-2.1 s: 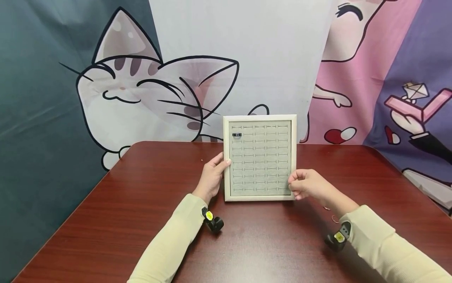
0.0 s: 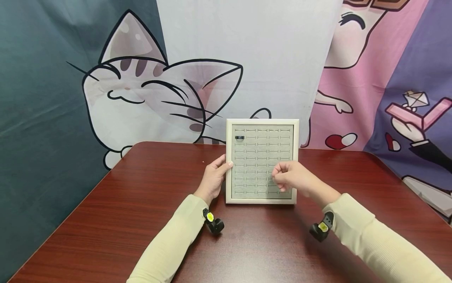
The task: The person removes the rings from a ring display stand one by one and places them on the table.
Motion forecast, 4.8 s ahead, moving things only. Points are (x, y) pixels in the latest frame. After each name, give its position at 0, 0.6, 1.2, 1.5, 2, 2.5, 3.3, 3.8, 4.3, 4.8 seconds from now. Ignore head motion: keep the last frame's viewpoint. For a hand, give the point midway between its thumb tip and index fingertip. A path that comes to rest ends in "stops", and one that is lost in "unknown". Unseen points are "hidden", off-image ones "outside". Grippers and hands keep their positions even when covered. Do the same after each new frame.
right hand: (274, 181) (269, 174) (266, 170) (263, 167) (256, 161) (252, 155) (244, 142) stops

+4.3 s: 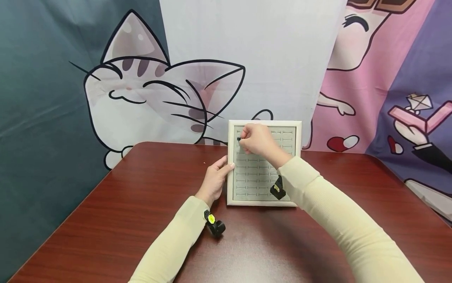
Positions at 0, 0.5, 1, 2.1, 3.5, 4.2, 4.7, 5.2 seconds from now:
wide dark blue ring: (239, 139) (241, 139) (241, 138) (254, 139) (303, 150) (309, 154) (327, 173) (345, 193)
right hand: (242, 142) (242, 142) (244, 141) (254, 139) (304, 150) (311, 155) (330, 175) (347, 196)

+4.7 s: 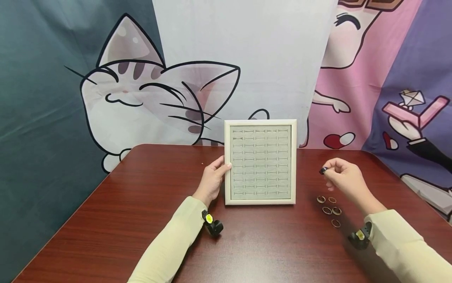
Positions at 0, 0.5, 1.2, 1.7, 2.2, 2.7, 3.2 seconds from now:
wide dark blue ring: (323, 171) (341, 189) (347, 206) (349, 217) (347, 220) stops
right hand: (326, 172) (343, 192) (351, 215) (354, 226) (353, 228) (352, 227) (347, 215)

